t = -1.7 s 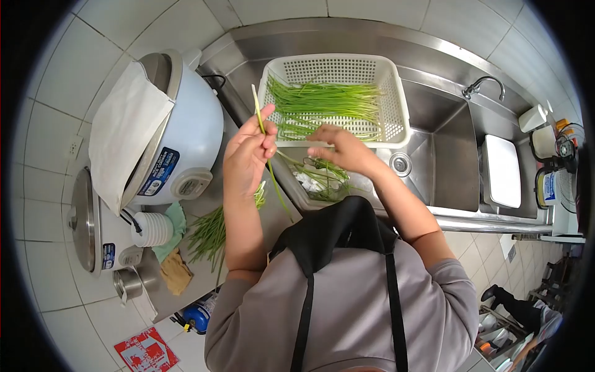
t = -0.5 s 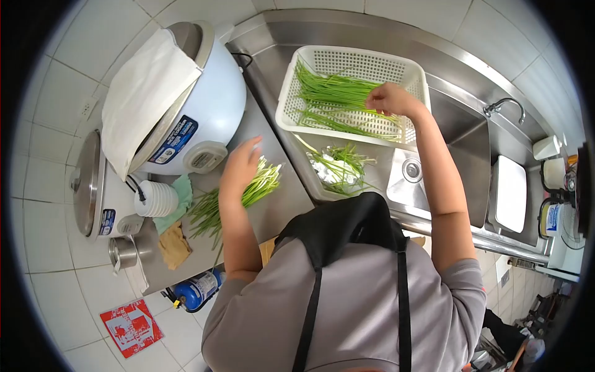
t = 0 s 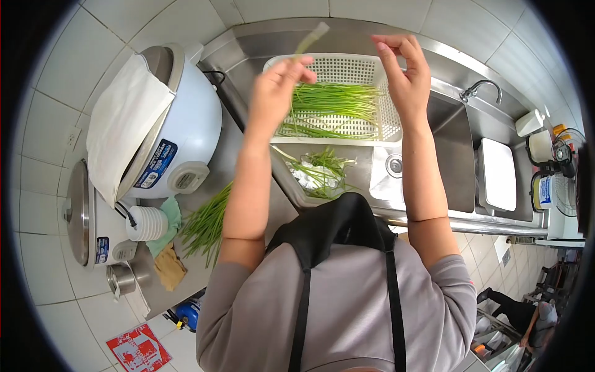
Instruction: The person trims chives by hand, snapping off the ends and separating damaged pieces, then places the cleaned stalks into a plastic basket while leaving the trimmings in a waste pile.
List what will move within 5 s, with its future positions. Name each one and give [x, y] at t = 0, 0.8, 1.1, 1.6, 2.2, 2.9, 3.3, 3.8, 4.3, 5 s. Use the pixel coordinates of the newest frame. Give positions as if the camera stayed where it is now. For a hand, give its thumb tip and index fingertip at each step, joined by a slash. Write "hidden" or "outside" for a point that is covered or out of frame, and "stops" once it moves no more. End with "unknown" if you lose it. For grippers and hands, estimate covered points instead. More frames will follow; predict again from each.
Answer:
green chive stalk: [297, 58] [294, 63] [295, 40] [308, 58] [310, 78] [231, 72] [176, 145] [216, 200] hidden hidden
left hand: [301, 64]/[311, 62] [281, 38]/[299, 28] [297, 59]/[292, 27] [305, 68]/[308, 62] [302, 80]/[304, 75] [161, 39]/[164, 28] [93, 159]/[84, 158] [215, 198]/[214, 198] [213, 207]/[210, 204] [328, 109]/[316, 82]
right hand: [379, 47]/[377, 39] [300, 56]/[302, 50] [300, 49]/[300, 49] [312, 58]/[312, 57] [417, 23]/[410, 22] [311, 132]/[310, 132] [342, 109]/[340, 114] [300, 171]/[295, 169] [337, 134]/[335, 129] [332, 103]/[329, 98]

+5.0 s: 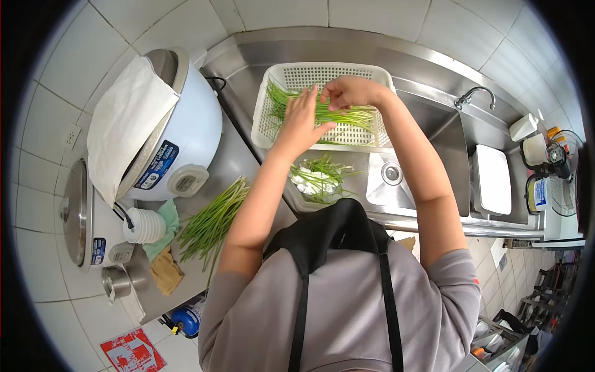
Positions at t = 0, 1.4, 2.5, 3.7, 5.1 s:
green chive stalk: [329, 102] [326, 76] [324, 81] [330, 64] [246, 84]
left hand: [328, 115]/[316, 89] [328, 81]/[327, 75] [318, 82]/[319, 85] [330, 64]/[333, 73] [202, 48]/[211, 45]
right hand: [331, 109]/[328, 104] [331, 69]/[336, 77] [362, 71]/[365, 71] [359, 60]/[362, 58] [334, 135]/[328, 135]

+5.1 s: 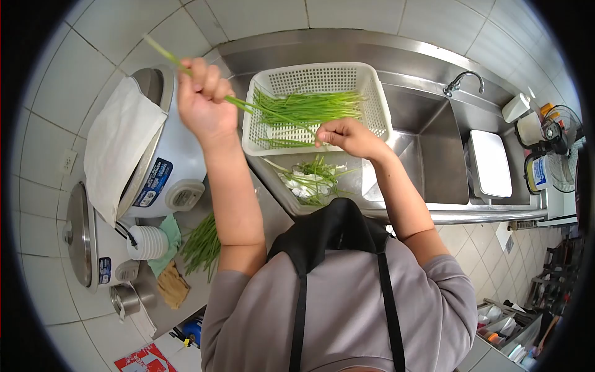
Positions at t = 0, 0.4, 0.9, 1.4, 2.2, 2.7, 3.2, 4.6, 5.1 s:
green chive stalk: [226, 98] [223, 123] [229, 128] [243, 129] [257, 137] [215, 218] hidden hidden hidden
green chive stalk: hidden hidden hidden hidden hidden hidden hidden [291, 92] [309, 79]
left hand: [179, 68]/[186, 65] [182, 90]/[188, 89] [189, 95]/[193, 94] [219, 99]/[227, 98] [252, 141]/[265, 134] [215, 221]/[214, 215] [230, 189]/[226, 179] [294, 94]/[301, 89] [321, 99]/[322, 102]
right hand: [320, 137]/[315, 138] [316, 132]/[307, 150] [303, 164]/[305, 161] [306, 162]/[304, 162] [273, 96]/[267, 86] [311, 118]/[312, 117] [312, 149]/[312, 143] [328, 102]/[327, 114] [310, 77]/[313, 74]

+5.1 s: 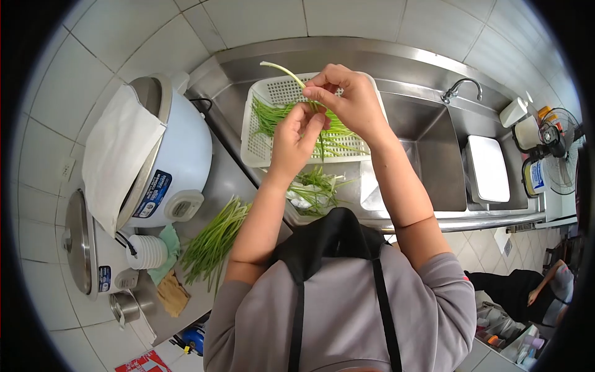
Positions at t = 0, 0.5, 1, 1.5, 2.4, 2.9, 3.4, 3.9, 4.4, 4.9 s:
green chive stalk: [309, 93] [302, 122] [246, 121] [209, 170] hidden hidden hidden hidden hidden hidden
pair of chive stalks: hidden hidden hidden hidden hidden [330, 118] [316, 103] [305, 110] [264, 103] [252, 93]
left hand: [320, 114]/[322, 116] [297, 128]/[302, 143] [219, 97]/[235, 98] [146, 164]/[146, 164] [217, 218]/[211, 211] [312, 139]/[309, 124] [318, 112]/[321, 111] [305, 115]/[307, 118] [263, 93]/[272, 84] [229, 63]/[240, 54]
right hand: [310, 92]/[313, 88] [387, 41]/[385, 44] [295, 147]/[287, 148] [312, 148]/[307, 154] [344, 147]/[346, 143] [334, 121]/[330, 119] [336, 97]/[330, 95] [345, 85]/[345, 88] [373, 90]/[384, 100] [309, 136]/[299, 141]

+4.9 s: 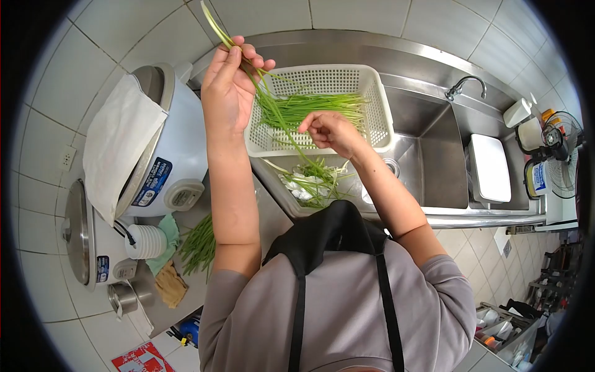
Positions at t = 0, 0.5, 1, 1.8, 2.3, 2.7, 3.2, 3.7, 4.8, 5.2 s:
pair of chive stalks: [256, 79] [232, 97] [263, 104] [282, 133] [263, 153] [207, 212] hidden hidden hidden hidden
green chive stalk: hidden hidden hidden hidden hidden hidden hidden hidden [226, 79] [169, 169]
left hand: [233, 49]/[244, 40] [205, 72]/[214, 67] [237, 87]/[244, 80] [238, 111]/[247, 108] [246, 137]/[253, 136] [210, 210]/[211, 209] [218, 213]/[214, 207] [223, 198]/[217, 194] [159, 43]/[178, 41] [115, 159]/[128, 158]
right hand: [312, 125]/[302, 130] [320, 134]/[317, 139] [308, 138]/[314, 135] [351, 115]/[348, 119] [307, 145]/[303, 151] [318, 194]/[313, 191] [318, 133]/[313, 129] [340, 129]/[339, 124] [312, 125]/[310, 130] [319, 142]/[313, 144]

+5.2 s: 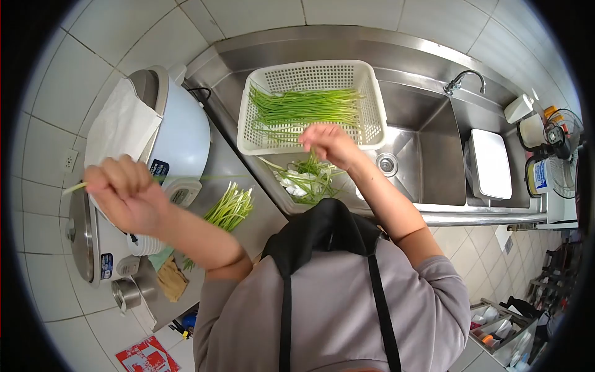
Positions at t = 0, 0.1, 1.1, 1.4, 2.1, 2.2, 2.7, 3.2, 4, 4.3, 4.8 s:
green chive stalk: [158, 179] [176, 170] hidden hidden hidden hidden hidden hidden hidden hidden hidden
pair of chive stalks: hidden hidden [313, 107] [320, 101] [295, 92] [305, 91] [291, 85] [293, 98] [290, 93] [257, 122] [292, 90]
left hand: [110, 172]/[121, 171] [178, 160]/[186, 160] [292, 135]/[292, 122] [320, 112]/[315, 112] [300, 98]/[311, 104] [306, 98]/[316, 103] [278, 86]/[291, 89] [293, 87]/[304, 92] [298, 96]/[292, 98] [301, 94]/[296, 92] [289, 76]/[302, 95]
right hand: [308, 141]/[302, 143] [296, 177]/[296, 170] [319, 110]/[318, 106] [329, 94]/[328, 93] [330, 80]/[326, 73] [312, 87]/[307, 80] [319, 89]/[324, 92] [301, 94]/[302, 94] [323, 76]/[317, 71] [332, 53]/[330, 54] [304, 71]/[288, 71]

